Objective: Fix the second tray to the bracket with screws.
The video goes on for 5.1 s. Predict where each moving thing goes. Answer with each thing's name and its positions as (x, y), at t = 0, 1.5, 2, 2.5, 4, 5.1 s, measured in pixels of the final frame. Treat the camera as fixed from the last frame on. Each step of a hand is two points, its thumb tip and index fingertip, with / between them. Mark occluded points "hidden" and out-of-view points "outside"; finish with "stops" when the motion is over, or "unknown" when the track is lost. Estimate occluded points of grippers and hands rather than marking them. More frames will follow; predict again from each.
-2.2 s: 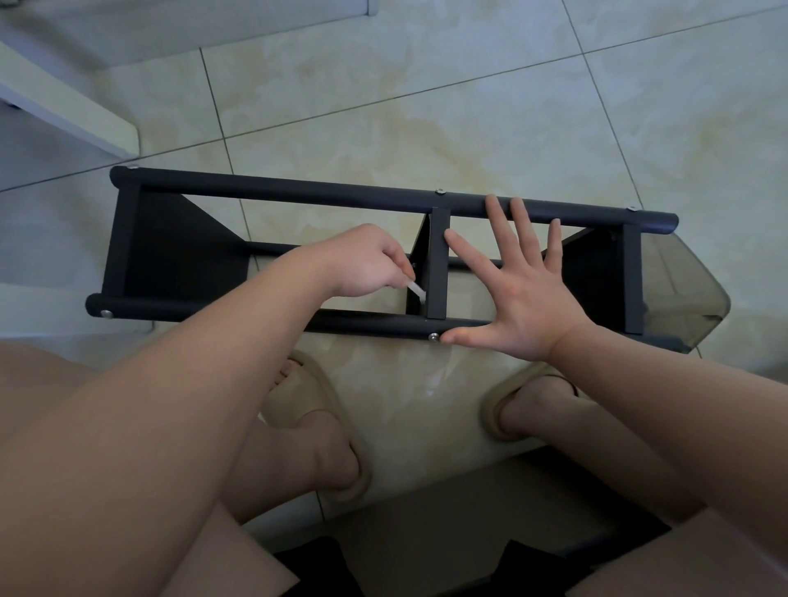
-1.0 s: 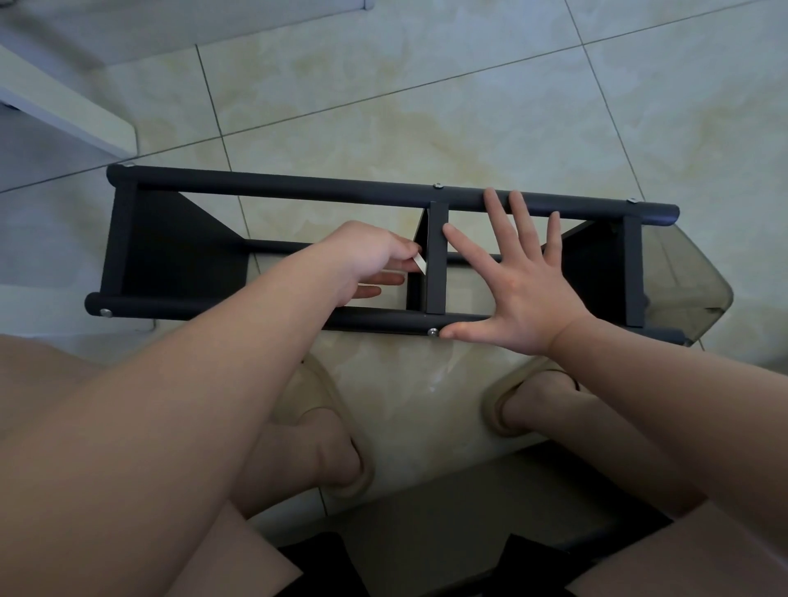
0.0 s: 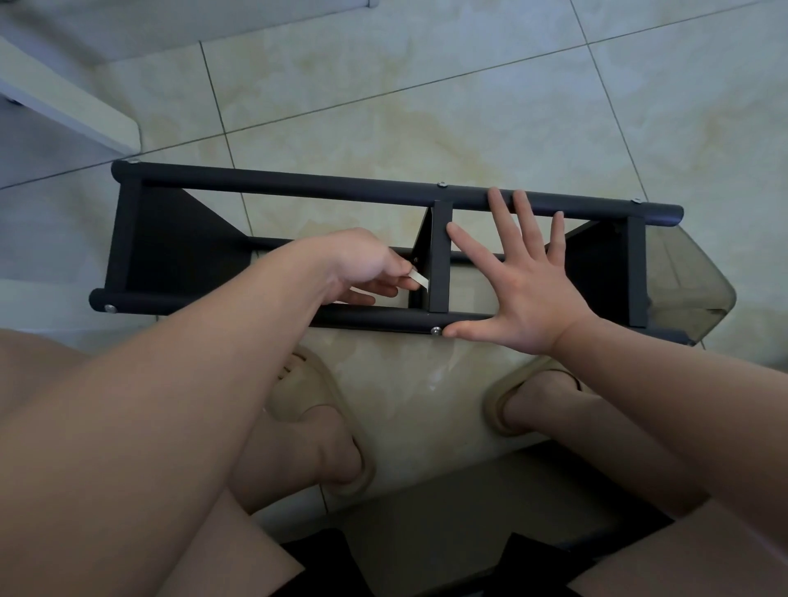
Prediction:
small silver wrench: (417, 278) (420, 281) (415, 257) (424, 257) (417, 282) (403, 280)
left hand: (407, 266)/(413, 273) (414, 273)/(418, 278) (415, 241)/(418, 242) (416, 245)/(425, 250) (403, 277)/(409, 282) (386, 278)/(394, 283)

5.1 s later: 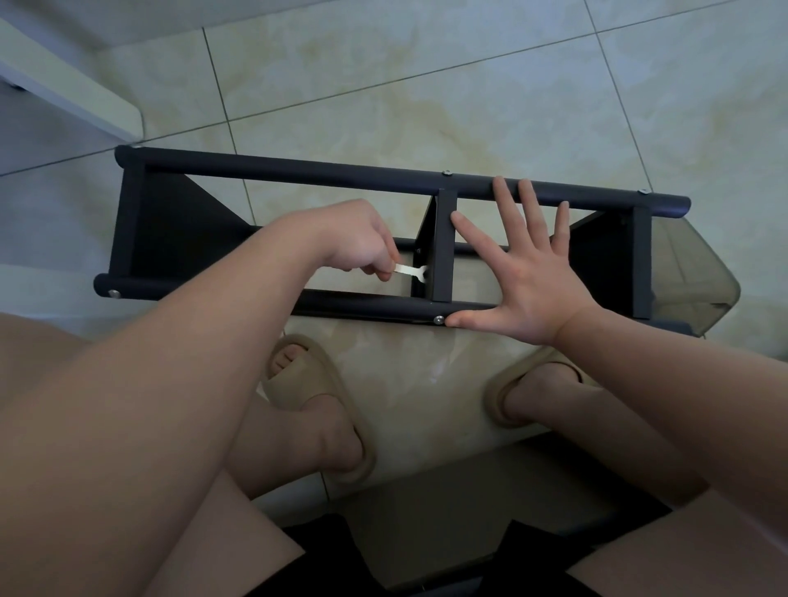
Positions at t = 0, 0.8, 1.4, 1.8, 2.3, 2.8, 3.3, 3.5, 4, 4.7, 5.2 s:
black three-tier metal rack: (432, 241) (433, 241) (433, 240) (433, 240) (432, 241) (433, 241) (433, 242) (433, 242) (431, 252) (433, 250) (437, 197)
small silver wrench: (406, 270) (424, 251) (426, 256) (427, 260) (425, 264) (420, 268) (419, 279) (418, 283) (400, 241) (409, 147) (411, 98)
left hand: (389, 267)/(398, 272) (418, 235)/(421, 239) (421, 242)/(425, 249) (421, 249)/(426, 254) (414, 252)/(423, 258) (404, 261)/(412, 268) (400, 279)/(409, 288) (398, 285)/(407, 291) (367, 232)/(364, 250) (380, 141)/(379, 153) (376, 104)/(379, 102)
right hand: (442, 316)/(455, 212) (443, 314)/(456, 212) (443, 315)/(456, 212) (443, 315)/(456, 212) (442, 313)/(455, 211) (443, 313)/(455, 211) (443, 315)/(455, 212) (443, 315)/(455, 212) (447, 313)/(456, 208) (514, 200)/(512, 191) (524, 130)/(529, 130)

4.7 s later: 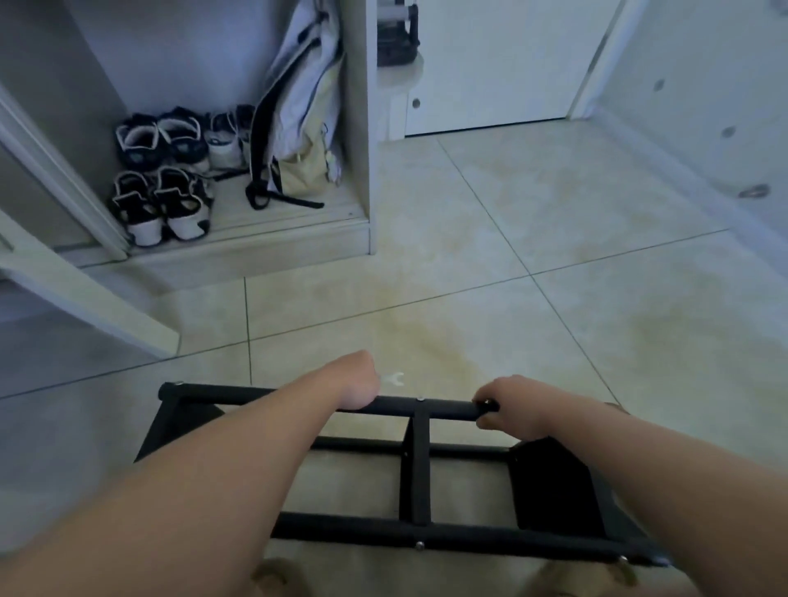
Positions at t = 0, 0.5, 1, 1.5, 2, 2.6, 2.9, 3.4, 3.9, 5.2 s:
black three-tier metal rack: (412, 468) (412, 421) (397, 387) (397, 405) (394, 393) (391, 386) stops
small silver wrench: (389, 379) (390, 346) (381, 415) (384, 452) (363, 443) (389, 442) (391, 434) (393, 431) (394, 431) (386, 448)
left hand: (366, 377)/(366, 382) (364, 352)/(366, 349) (358, 417)/(361, 412) (360, 455)/(359, 451) (351, 424)/(351, 434) (385, 442)/(391, 440) (393, 425)/(392, 424) (393, 421)/(396, 423) (395, 422)/(395, 429) (374, 449)/(381, 454)
right hand: (477, 421)/(476, 410) (474, 369)/(479, 368) (457, 440)/(453, 429) (455, 483)/(456, 463) (392, 483)/(398, 399) (390, 476)/(399, 400) stops

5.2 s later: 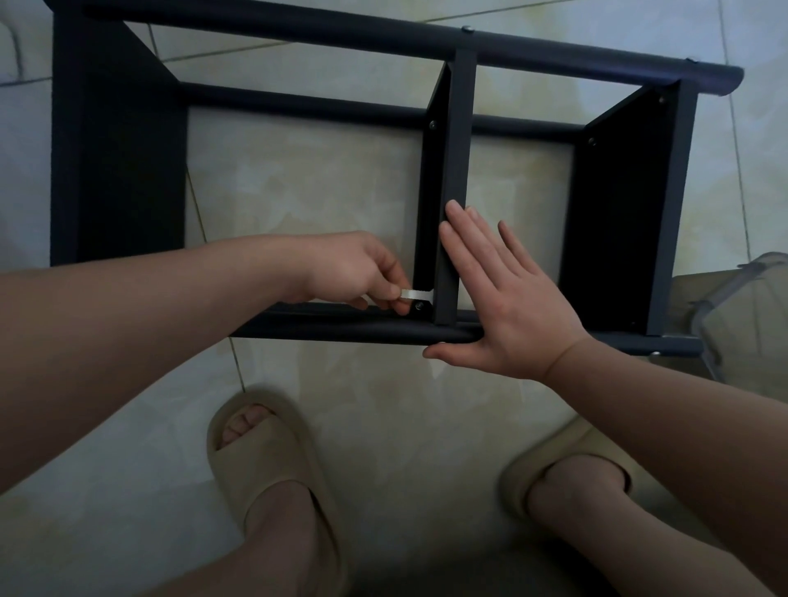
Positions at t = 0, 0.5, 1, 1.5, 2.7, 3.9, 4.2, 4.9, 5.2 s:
small silver wrench: (416, 295) (416, 274) (424, 261) (429, 260) (427, 276) (415, 298) (422, 286) (428, 261) (429, 269)
left hand: (396, 295)/(407, 304) (400, 279)/(410, 272) (427, 244)/(425, 252) (431, 241)/(430, 242) (423, 261)/(431, 272) (398, 301)/(410, 298) (409, 273)/(420, 273) (419, 244)/(429, 251) (426, 251)/(431, 257)

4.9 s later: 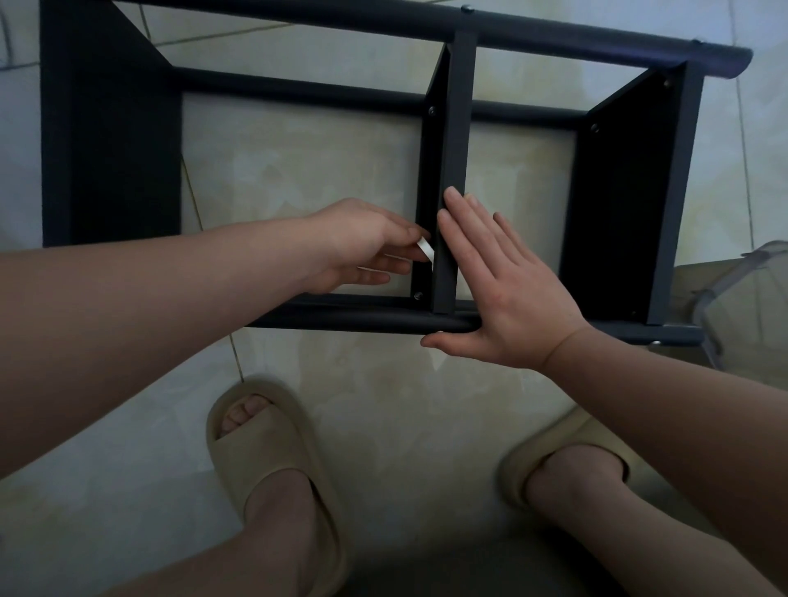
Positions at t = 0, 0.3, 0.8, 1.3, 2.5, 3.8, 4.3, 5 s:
small silver wrench: (426, 250) (427, 258) (427, 262) (421, 268) (415, 279) (428, 256) (426, 262) (416, 279)
left hand: (417, 232)/(427, 239) (424, 240)/(429, 246) (425, 247)/(430, 259) (410, 260)/(420, 267) (399, 280)/(409, 273) (426, 240)/(428, 242) (422, 250)/(429, 258) (398, 280)/(408, 287)

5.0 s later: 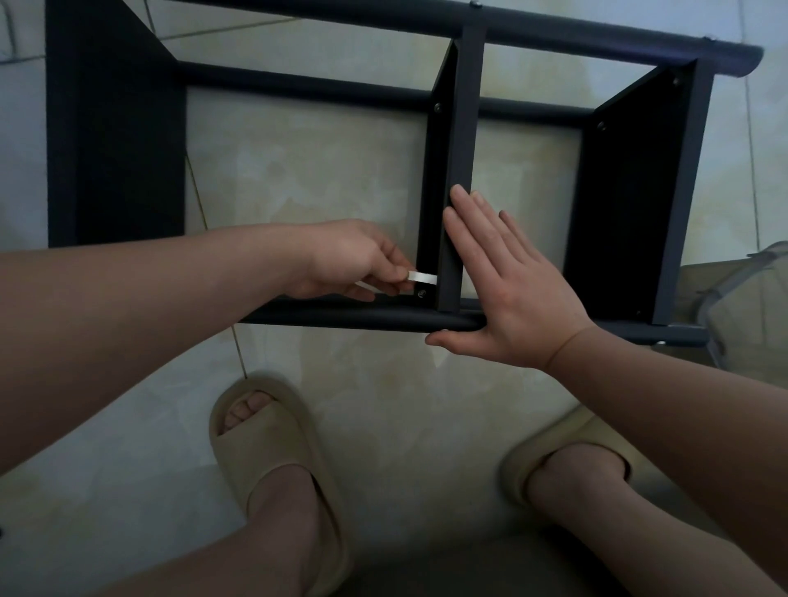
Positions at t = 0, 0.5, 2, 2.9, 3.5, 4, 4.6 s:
black three-tier metal rack: (445, 174) (444, 173) (445, 174) (445, 173) (444, 174) (445, 174) (451, 197)
small silver wrench: (421, 277) (422, 285) (433, 257) (430, 263) (423, 273) (421, 284) (381, 263)
left hand: (403, 277)/(413, 285) (403, 292)/(413, 294) (430, 240)/(432, 239) (429, 248)/(434, 257) (409, 267)/(415, 273) (401, 287)/(409, 294) (354, 247)/(361, 268)
right hand: (425, 326)/(456, 207) (425, 326)/(456, 208) (424, 326)/(454, 208) (424, 327)/(456, 207) (425, 326)/(455, 207) (425, 326)/(456, 208) (457, 328)/(478, 185)

